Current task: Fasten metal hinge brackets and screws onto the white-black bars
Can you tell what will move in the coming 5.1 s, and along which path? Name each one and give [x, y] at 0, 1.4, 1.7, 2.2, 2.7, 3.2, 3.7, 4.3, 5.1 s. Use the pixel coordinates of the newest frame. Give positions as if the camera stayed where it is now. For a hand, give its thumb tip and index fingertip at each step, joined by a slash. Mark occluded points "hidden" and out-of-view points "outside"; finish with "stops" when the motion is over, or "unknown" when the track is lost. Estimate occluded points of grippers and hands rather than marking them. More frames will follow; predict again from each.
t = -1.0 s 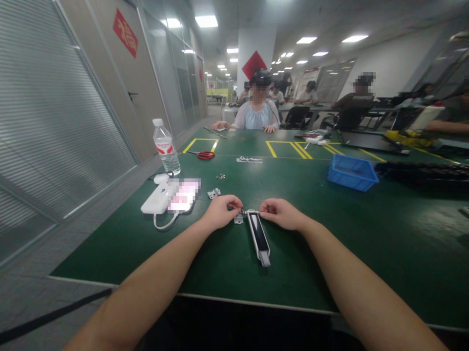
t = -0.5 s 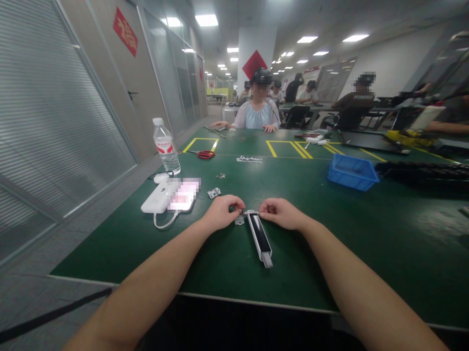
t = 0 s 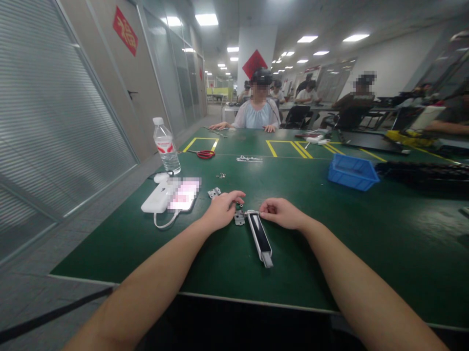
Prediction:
metal hinge bracket: [214, 193] [214, 193] [217, 195] [242, 201] [256, 200] [265, 198] [269, 211] [266, 214] [266, 215]
left hand: [232, 206]/[245, 198] [215, 197]/[217, 183] [215, 198]/[217, 186] [241, 200]/[240, 193] [245, 203]/[246, 197] [242, 216]/[239, 215] stops
right hand: [260, 215]/[262, 216] [260, 215]/[262, 216] [260, 214]/[260, 215] [259, 202]/[257, 199] [260, 200]/[258, 197] [269, 198]/[271, 194] [275, 209]/[274, 205] [268, 213]/[269, 205] [266, 214]/[268, 206]

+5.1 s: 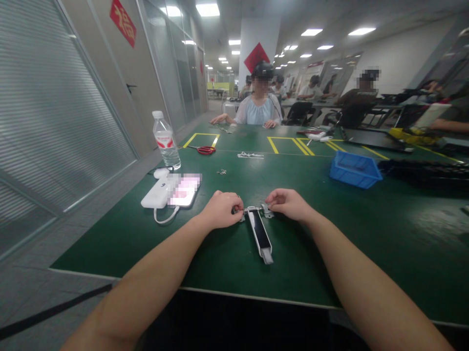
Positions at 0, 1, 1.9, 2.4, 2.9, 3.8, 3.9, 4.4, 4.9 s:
right hand: [267, 210]/[268, 202] [268, 208]/[268, 203] [266, 209]/[265, 207] [267, 207]/[265, 206] [262, 215]/[262, 211] stops

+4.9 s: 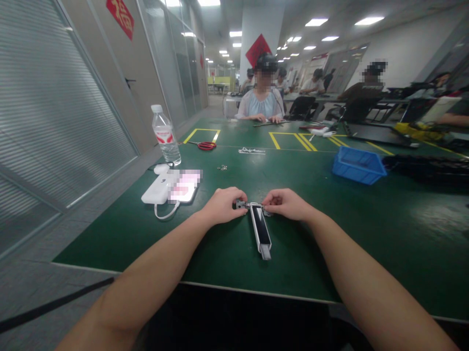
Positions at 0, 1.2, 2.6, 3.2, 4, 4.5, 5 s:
small metal nut: hidden [236, 193] [241, 203] stops
left hand: [245, 211]/[246, 204] [232, 197]/[239, 190] [241, 210]/[245, 199] [244, 209]/[246, 201] [241, 204]/[245, 201] [242, 204]/[242, 204] [243, 205]/[242, 207]
right hand: [262, 211]/[264, 207] [265, 201]/[265, 202] [265, 209]/[264, 208] stops

